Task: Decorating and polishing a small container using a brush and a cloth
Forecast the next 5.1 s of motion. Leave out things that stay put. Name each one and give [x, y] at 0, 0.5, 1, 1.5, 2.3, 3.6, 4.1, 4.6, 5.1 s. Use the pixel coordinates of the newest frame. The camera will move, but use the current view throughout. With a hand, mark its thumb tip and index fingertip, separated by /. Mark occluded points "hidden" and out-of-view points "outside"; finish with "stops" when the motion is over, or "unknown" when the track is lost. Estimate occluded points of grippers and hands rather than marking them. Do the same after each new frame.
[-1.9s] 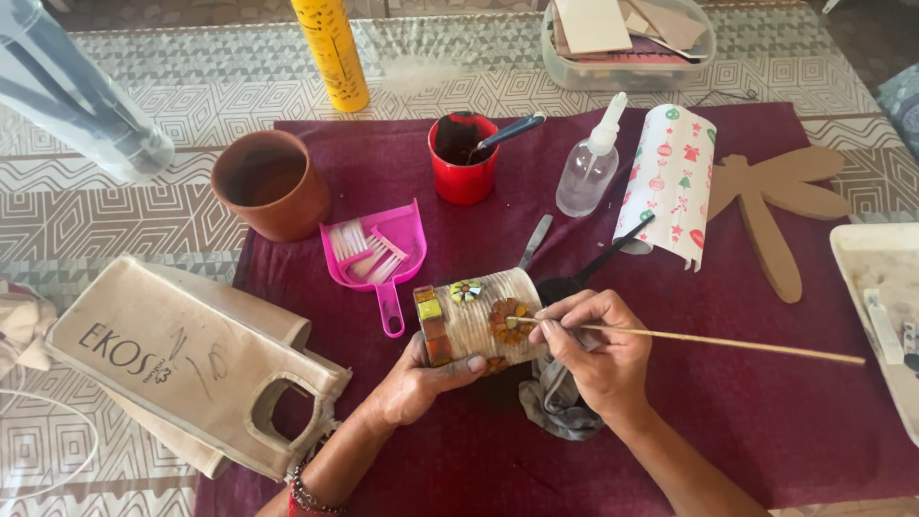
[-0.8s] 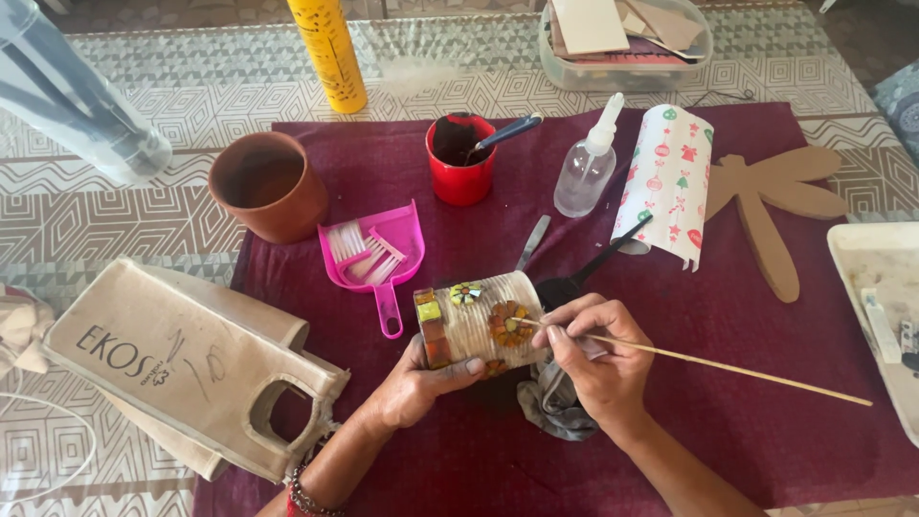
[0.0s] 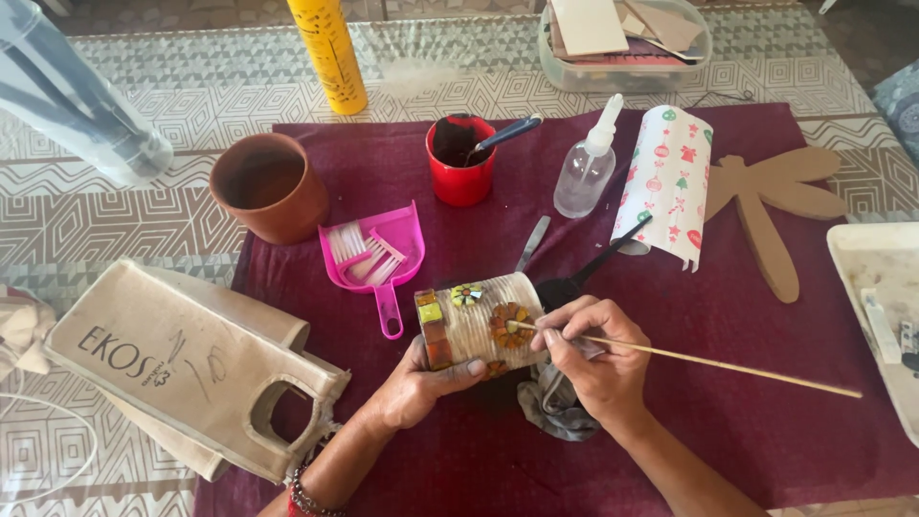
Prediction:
long thin wooden stick: [686, 359] [690, 348] [687, 346] [692, 338] [661, 286] [661, 286] [661, 286] [677, 300] [626, 228]
gray stained cloth: [556, 405] [556, 405] [556, 405] [556, 405] [565, 374] [504, 317] [551, 381] stops
left hand: [485, 367]/[504, 335] [484, 366]/[503, 335] [485, 366]/[504, 334] [487, 370]/[504, 341] [468, 372]/[486, 322] [479, 366]/[502, 343] [471, 353]/[482, 332] [453, 314]/[467, 313] [462, 328]/[472, 323]
right hand: [549, 333]/[567, 341] [551, 334]/[569, 343] [552, 329]/[568, 337] [556, 333]/[575, 342] [531, 418]/[560, 381] [499, 334]/[494, 320] [634, 322]/[669, 326] [569, 329]/[557, 319] [515, 331]/[524, 318]

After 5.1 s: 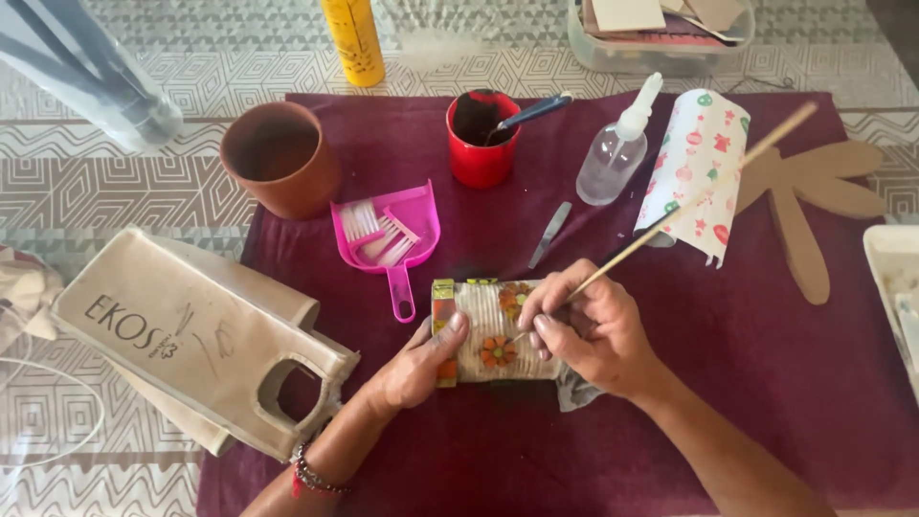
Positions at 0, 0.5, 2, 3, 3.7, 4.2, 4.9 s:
long thin wooden stick: [665, 221] [663, 222] [681, 230] [729, 398] [653, 432] [653, 431] [724, 257]
left hand: [478, 316]/[486, 310] [477, 310]/[484, 309] [489, 305]/[504, 314] [453, 298]/[498, 295] [449, 300]/[480, 295] [450, 300]/[481, 298] [441, 316]/[480, 309]
right hand: [537, 324]/[547, 311] [530, 321]/[542, 317] [539, 321]/[558, 326] [556, 371]/[571, 374] [533, 374]/[558, 388] [534, 376]/[559, 387] [687, 331]/[701, 299]

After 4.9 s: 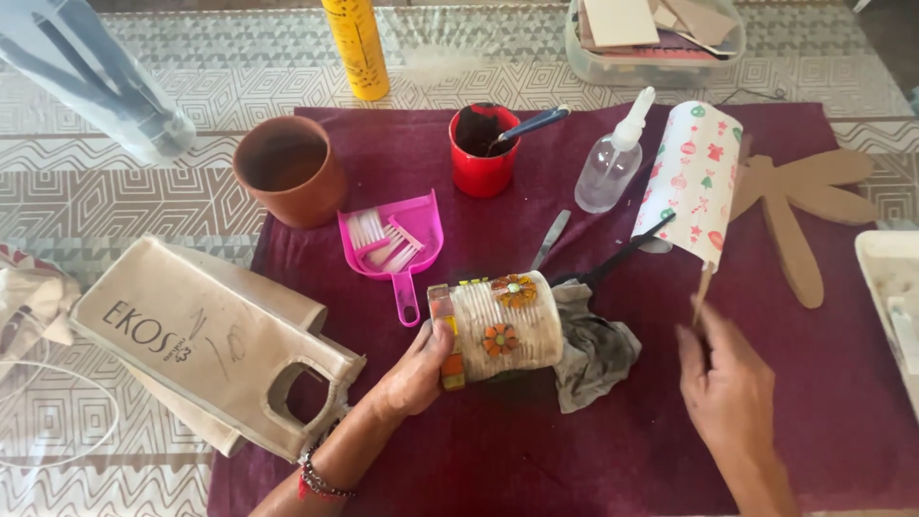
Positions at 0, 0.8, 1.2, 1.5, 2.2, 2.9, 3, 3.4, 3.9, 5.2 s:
long thin wooden stick: [711, 258] [671, 300] stops
gray stained cloth: [593, 349] [607, 350] [494, 375] [498, 398] [504, 391] [498, 385] [499, 381] [506, 388] [553, 418] [525, 346]
left hand: [443, 320]/[481, 313] [443, 316]/[464, 292] [482, 338]/[511, 324] [473, 322]/[506, 310] [478, 330]/[505, 321] [480, 330]/[514, 328] [482, 337]/[514, 327] [481, 330]/[512, 337] [453, 303]/[490, 299] [501, 385]/[522, 355]
right hand: [680, 332]/[693, 300] [650, 366]/[658, 361] [511, 362]/[499, 338] [500, 402]/[482, 382] [514, 391]/[506, 367] [505, 375]/[499, 358] [515, 350]/[510, 330] [517, 338]/[520, 326] [581, 404]/[573, 380] [533, 321]/[538, 305]

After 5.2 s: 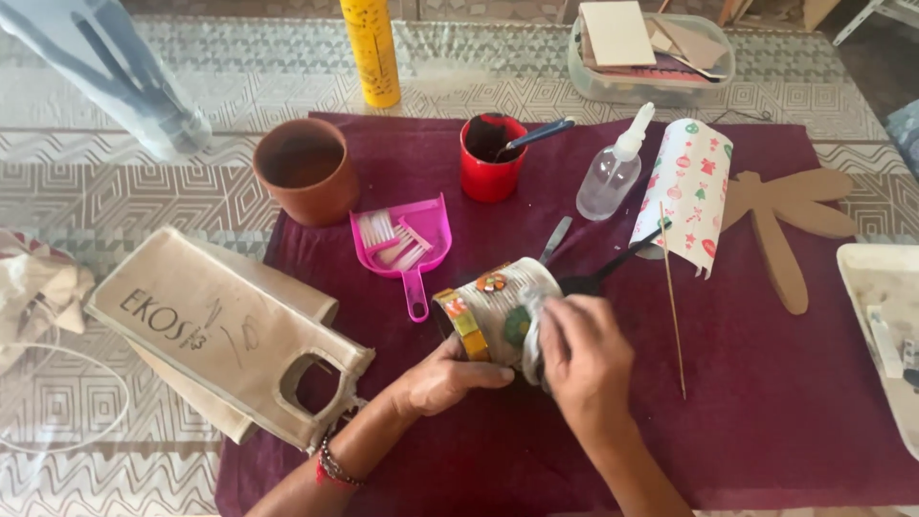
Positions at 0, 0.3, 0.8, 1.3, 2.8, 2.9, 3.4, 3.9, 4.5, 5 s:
white can with mosaic flowers: [501, 312] [498, 314] [505, 310] [504, 318] [515, 309] [507, 312] [524, 313] [530, 318] [527, 336] [507, 318]
gray stained cloth: [536, 337] [527, 333] [520, 342] [527, 343] [463, 337] [474, 360] [468, 329] [465, 348] [494, 387] [627, 388]
left hand: [510, 377]/[530, 349] [512, 381]/[526, 359] [508, 389]/[521, 372] [513, 406]/[512, 398] [514, 388]/[530, 360] [505, 388]/[518, 367] [513, 411]/[520, 388] [504, 412]/[505, 409] [525, 427]/[530, 426] [521, 398]/[533, 341]
right hand: [545, 314]/[549, 299] [532, 319]/[535, 306] [521, 353]/[525, 338] [542, 322]/[544, 308] [466, 362]/[465, 332] [479, 384]/[479, 364] [466, 337]/[470, 314] [478, 339]/[470, 327] [489, 400]/[497, 378] [746, 361]/[679, 299]

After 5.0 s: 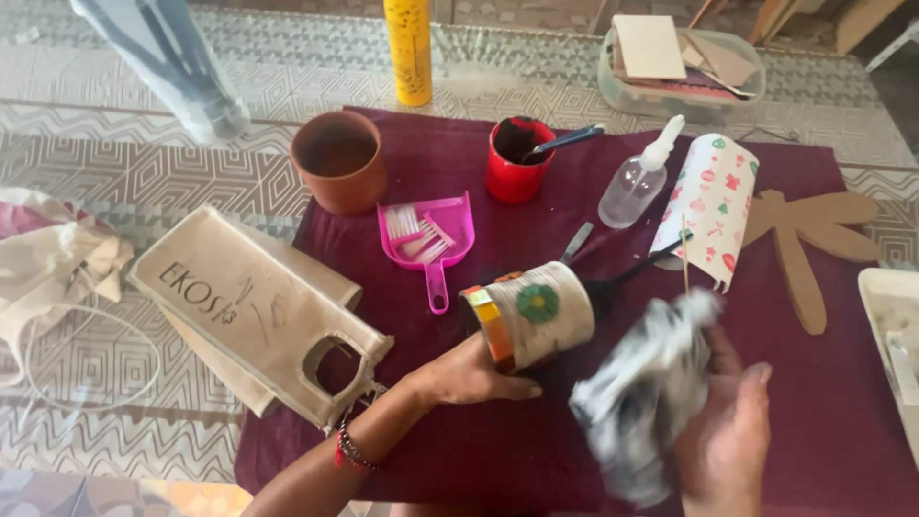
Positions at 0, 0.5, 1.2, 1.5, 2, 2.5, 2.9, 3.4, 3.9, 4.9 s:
white can with mosaic flowers: [528, 314] [524, 305] [534, 307] [527, 311] [532, 307] [544, 311] [530, 312] [547, 308] [539, 320] [514, 312]
gray stained cloth: [643, 391] [613, 399] [537, 332] [545, 376] [528, 338] [514, 313] [527, 366] [496, 304] [537, 376] [563, 392]
left hand: [538, 392]/[552, 339] [515, 378]/[529, 349] [523, 384]/[550, 358] [532, 386]/[548, 369] [520, 389]/[544, 369] [524, 395]/[544, 369] [531, 398]/[552, 368] [523, 391]/[534, 384] [512, 383]/[524, 375] [499, 372]/[528, 328]
right hand: [766, 370]/[699, 308] [663, 409]/[651, 406] [447, 421]/[490, 346] [459, 465]/[501, 412] [435, 453]/[488, 332] [435, 439]/[485, 332] [444, 488]/[491, 385] [412, 414]/[472, 307] [459, 504]/[522, 393] [612, 423]/[619, 402]

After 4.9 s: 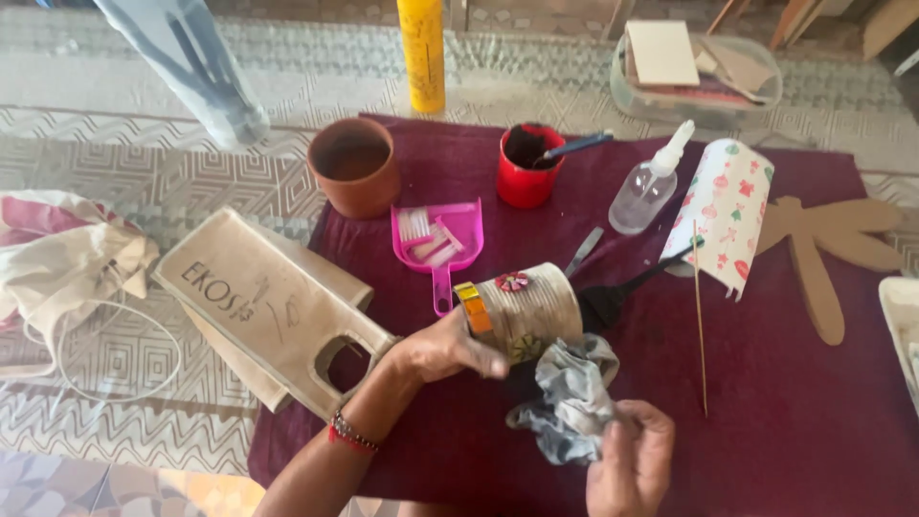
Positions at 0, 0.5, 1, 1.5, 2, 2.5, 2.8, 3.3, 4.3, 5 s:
gray stained cloth: [570, 396] [529, 348] [529, 361] [532, 347] [539, 346] [529, 353] [531, 340] [669, 335] [551, 376] [568, 373]
left hand: [504, 374]/[535, 331] [503, 376]/[524, 331] [510, 384]/[524, 357] [506, 389]/[519, 364] [505, 381]/[526, 345] [505, 384]/[531, 339] [506, 384]/[526, 334] [494, 366]/[537, 311] [475, 370]/[472, 303] [477, 377]/[482, 313]
right hand: [619, 429]/[626, 408] [473, 384]/[479, 370] [494, 398]/[498, 381] [486, 378]/[478, 345] [472, 356]/[480, 299] [436, 466]/[489, 363] [418, 425]/[466, 298] [762, 386]/[794, 317] [503, 400]/[501, 365] [493, 367]/[490, 311]

